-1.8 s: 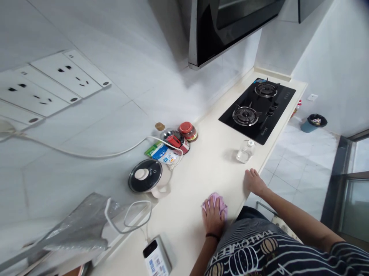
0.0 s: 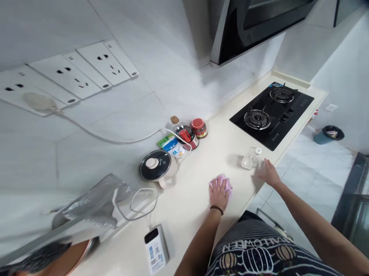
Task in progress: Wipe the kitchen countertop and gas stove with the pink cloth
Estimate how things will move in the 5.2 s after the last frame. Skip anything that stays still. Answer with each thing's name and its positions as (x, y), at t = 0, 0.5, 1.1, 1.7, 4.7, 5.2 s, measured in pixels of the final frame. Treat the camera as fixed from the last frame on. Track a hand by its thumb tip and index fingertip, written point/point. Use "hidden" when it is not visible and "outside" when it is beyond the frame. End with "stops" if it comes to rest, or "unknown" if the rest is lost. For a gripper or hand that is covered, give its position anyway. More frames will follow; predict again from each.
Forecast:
pink cloth: (221, 185) (203, 156) (235, 174) (191, 182) hidden (202, 198)
left hand: (226, 191)/(225, 179) (208, 156)/(203, 151) (242, 180)/(239, 169) (196, 181)/(190, 175) unknown
right hand: (257, 172)/(263, 158) (264, 182)/(263, 170) (263, 183)/(263, 170) (263, 182)/(264, 170) (259, 183)/(260, 170) (262, 182)/(262, 169)

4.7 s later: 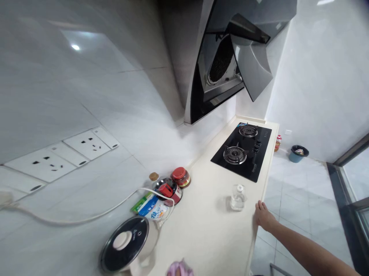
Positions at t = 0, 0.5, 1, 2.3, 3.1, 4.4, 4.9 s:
pink cloth: hidden (196, 275) hidden outside (195, 263) (213, 274) outside
right hand: (257, 224)/(254, 207) (260, 222)/(255, 205) (260, 221)/(254, 206) (263, 217)/(261, 204) (262, 216)/(262, 204) unknown

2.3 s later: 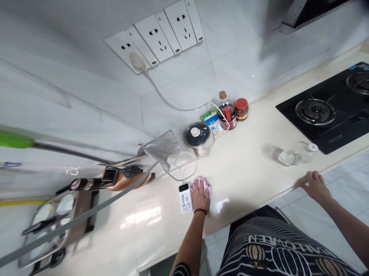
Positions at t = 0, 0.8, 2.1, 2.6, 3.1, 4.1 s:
pink cloth: (202, 187) (229, 169) (239, 181) (202, 204) (196, 213) (232, 178)
clear plastic bottle with white cap: (296, 154) (296, 154) (296, 154) (290, 152) (230, 187) (270, 161)
white power bank: (185, 198) (169, 207) stops
left hand: (206, 189)/(201, 180) (233, 174)/(228, 165) (246, 189)/(239, 177) (207, 203)/(200, 197) (200, 211)/(191, 207) (238, 184)/(235, 172)

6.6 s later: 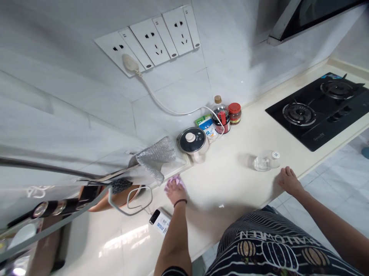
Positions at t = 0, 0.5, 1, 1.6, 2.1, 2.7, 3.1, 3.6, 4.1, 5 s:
pink cloth: (175, 183) (219, 173) (215, 152) (214, 185) (215, 180) (193, 223) (230, 202) (241, 180) (236, 159) (197, 197)
left hand: (179, 184)/(176, 178) (223, 180)/(221, 170) (221, 155)/(218, 148) (219, 189)/(216, 180) (223, 184)/(218, 176) (201, 219)/(191, 215) (238, 207)/(233, 197) (249, 188)/(246, 176) (244, 167)/(239, 158) (205, 194)/(196, 190)

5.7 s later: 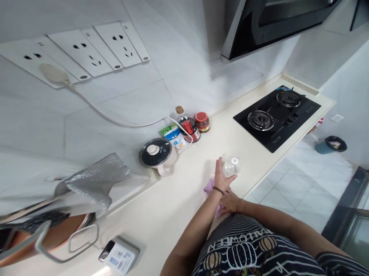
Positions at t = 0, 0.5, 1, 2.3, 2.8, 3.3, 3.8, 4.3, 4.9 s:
pink cloth: (212, 190) (256, 164) (218, 167) (216, 137) (221, 121) (252, 142) (223, 174) (270, 156) (224, 179)
clear plastic bottle with white cap: (230, 166) (208, 166) (192, 184) (190, 181) stops
left hand: (234, 175)/(220, 158) (214, 170)/(199, 164) (200, 189)/(179, 183) unknown
right hand: (219, 214)/(211, 204) (254, 170)/(251, 162) (215, 180)/(210, 169) (215, 143)/(210, 139) (217, 127)/(216, 121) (250, 148)/(247, 140) (223, 187)/(216, 178) (268, 160)/(266, 150) (227, 189)/(218, 186)

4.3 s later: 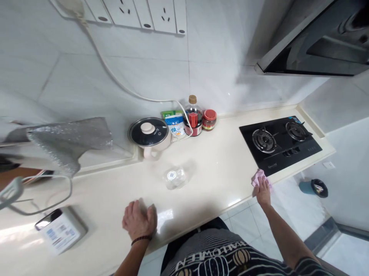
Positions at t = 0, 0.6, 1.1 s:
pink cloth: (260, 181) (207, 187) (238, 174)
left hand: (150, 205)/(138, 199) (146, 209)/(138, 202) (144, 224)/(135, 218)
right hand: (257, 185)/(259, 174) (207, 198)/(199, 192) (237, 176)/(240, 172)

